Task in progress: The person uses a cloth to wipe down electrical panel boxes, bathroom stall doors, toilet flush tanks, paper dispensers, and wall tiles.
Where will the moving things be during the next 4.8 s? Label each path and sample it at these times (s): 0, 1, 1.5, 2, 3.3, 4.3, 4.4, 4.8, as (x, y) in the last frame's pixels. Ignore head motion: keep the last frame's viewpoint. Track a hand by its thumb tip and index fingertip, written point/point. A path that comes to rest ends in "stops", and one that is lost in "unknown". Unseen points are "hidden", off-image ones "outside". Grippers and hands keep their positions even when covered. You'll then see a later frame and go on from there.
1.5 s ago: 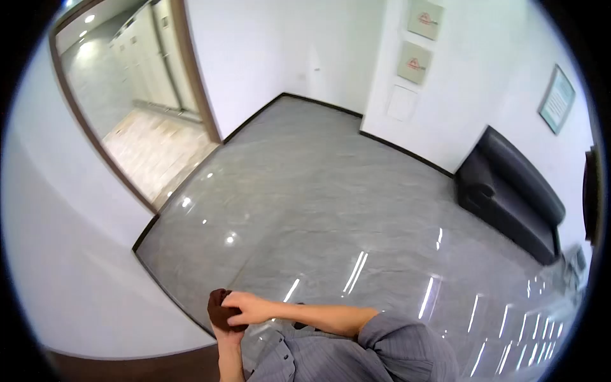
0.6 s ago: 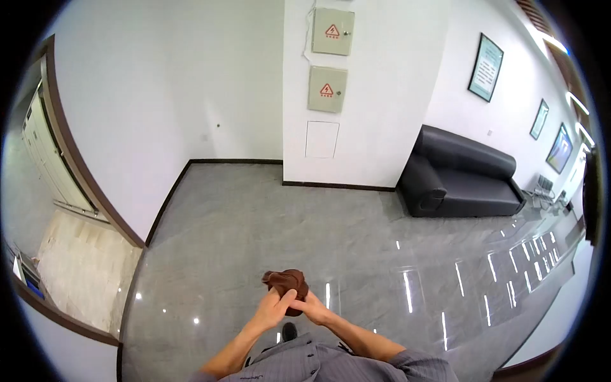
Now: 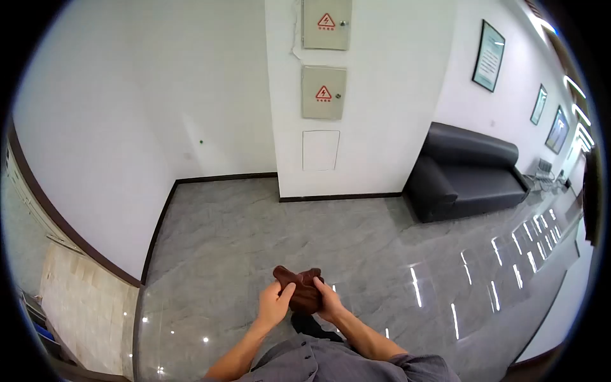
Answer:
brown cleaning cloth: (302, 289) (316, 143) (349, 75) (315, 83) (325, 46) (346, 48) (344, 65) (340, 126)
left hand: (290, 285)/(292, 283) (285, 150)/(282, 146) (308, 124)/(306, 120) (302, 123)/(299, 120) (314, 91)/(312, 81) (311, 93)/(309, 86) (311, 95)/(309, 89) (318, 101)/(314, 94)
right hand: (317, 276)/(303, 278) (313, 139)/(313, 141) (340, 76)/(346, 76) (317, 87)/(315, 85) (322, 53)/(321, 47) (342, 46)/(343, 44) (341, 65)/(342, 60) (337, 123)/(337, 124)

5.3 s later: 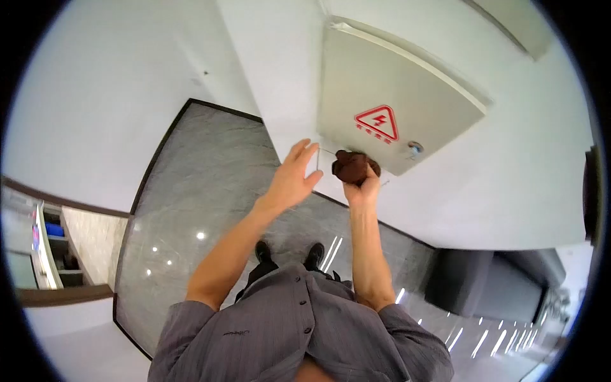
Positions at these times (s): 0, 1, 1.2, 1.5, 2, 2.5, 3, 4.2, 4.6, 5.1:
brown cleaning cloth: (354, 167) (148, 249) (140, 262) (122, 267) (100, 277) (88, 309) (83, 320) hidden hidden (49, 300)
beige electrical panel door with warning sign: (390, 103) (353, 133) stops
left hand: (318, 173)/(314, 146) (136, 244)/(146, 236) (130, 261)/(136, 253) (114, 261)/(122, 257) (97, 283)/(101, 280) (86, 315)/(89, 312) (82, 324)/(83, 322) (40, 310)/(39, 309) (38, 309)/(37, 309) unknown
right hand: (366, 161)/(360, 152) (141, 246)/(141, 239) (130, 251)/(131, 238) (128, 268)/(120, 258) (96, 270)/(101, 277) (85, 303)/(88, 307) (80, 315)/(84, 318) unknown

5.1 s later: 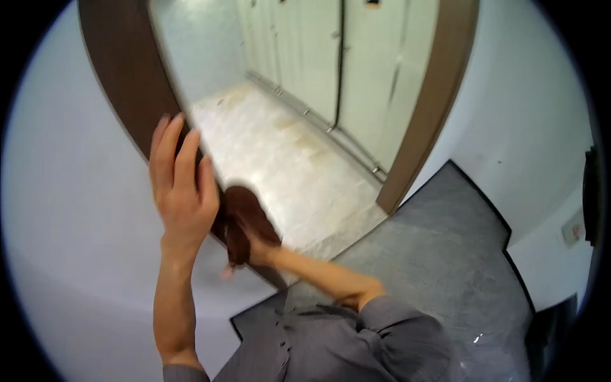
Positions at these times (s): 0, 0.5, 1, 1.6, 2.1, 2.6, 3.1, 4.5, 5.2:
brown cleaning cloth: (243, 224) (267, 235) (237, 171) (250, 202) (275, 278) (300, 223) (404, 172) outside (438, 42)
left hand: (197, 157)/(197, 131) (217, 148)/(216, 130) (206, 148)/(206, 138) (207, 144)/(208, 130) (205, 147)/(195, 133) (265, 170)/(270, 157) (362, 171)/(361, 162) (432, 58)/(433, 50) (429, 74)/(431, 68)
right hand: (233, 238)/(222, 215) (268, 245)/(264, 243) (235, 187)/(229, 182) (245, 212)/(241, 209) (275, 265)/(270, 270) (320, 208)/(302, 209) (421, 161)/(408, 160) outside (443, 45)/(437, 41)

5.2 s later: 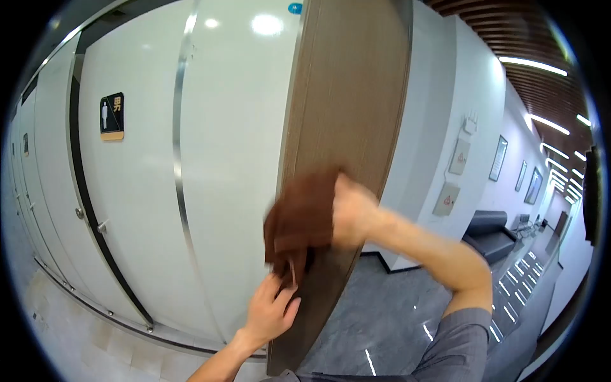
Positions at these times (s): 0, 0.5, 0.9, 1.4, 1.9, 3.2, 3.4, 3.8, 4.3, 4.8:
brown cleaning cloth: (302, 222) (303, 147) (286, 323) (343, 291) (287, 352) (267, 335) (265, 315) (225, 238) (188, 291) (130, 176)
white stall door with men's sign: (136, 183) (136, 183) (136, 183) (136, 183) (136, 183) (136, 183) (136, 183) (136, 183) (136, 183) (116, 230)
left hand: (296, 301)/(294, 285) (287, 308)/(285, 292) (238, 350)/(238, 338) (225, 371)/(226, 362) (235, 379)/(238, 368) (231, 370)/(227, 353) outside/(193, 367) outside/(161, 375) (156, 362)/(151, 354) (146, 341)/(144, 334)
right hand: (320, 227)/(297, 218) (322, 136)/(314, 110) (283, 324)/(283, 312) (305, 293)/(319, 284) (282, 344)/(285, 345) (289, 338)/(283, 328) (291, 316)/(281, 303) (213, 224)/(226, 208) (200, 297)/(194, 290) (135, 187)/(121, 175)

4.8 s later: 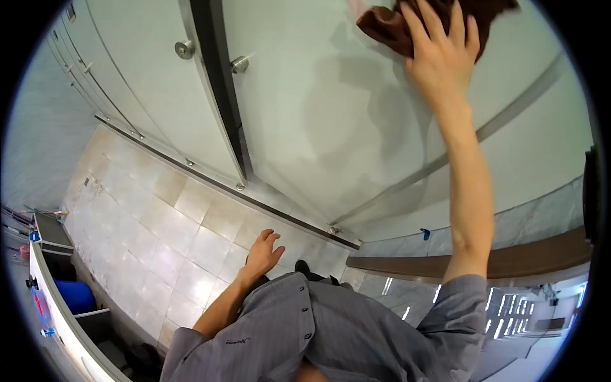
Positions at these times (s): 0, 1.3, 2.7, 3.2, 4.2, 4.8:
brown cleaning cloth: (425, 21) (338, 205) (212, 120) (192, 43) (226, 142) hidden
white stall door with men's sign: (353, 110) (375, 131) outside stops
left hand: (282, 249)/(278, 236) (280, 271)/(277, 269) (215, 260)/(214, 257) (196, 258)/(195, 256) (193, 183)/(193, 180) (162, 156)/(166, 153)
right hand: (419, 42)/(401, 4) (345, 212)/(346, 206) (219, 112)/(220, 107) (196, 54)/(201, 23) (220, 134)/(219, 137) outside

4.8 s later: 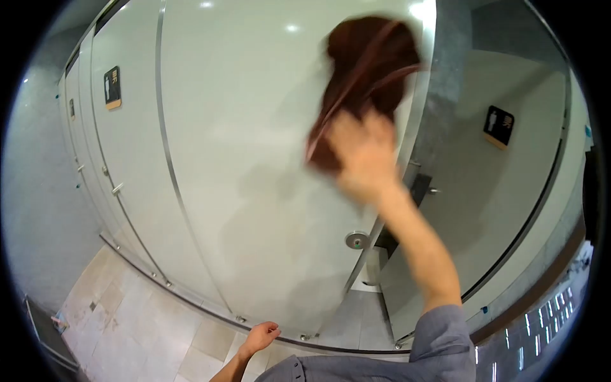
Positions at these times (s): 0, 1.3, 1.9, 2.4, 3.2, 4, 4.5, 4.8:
brown cleaning cloth: (365, 84) outside (165, 12) (203, 134) (271, 246) (266, 278) (191, 236) (200, 259)
left hand: (280, 330)/(277, 325) (269, 227)/(259, 209) (227, 232)/(217, 215) (203, 225)/(196, 211) (208, 250)/(202, 242) (231, 296)/(225, 291) (239, 338)/(235, 335) (232, 351)/(228, 350)
right hand: (345, 159)/(331, 129) (274, 5)/outside (167, 26)/(167, 14) (220, 138)/(216, 134) (284, 253)/(282, 249) (284, 287)/(278, 281) (209, 250)/(205, 246) (210, 271)/(207, 267)

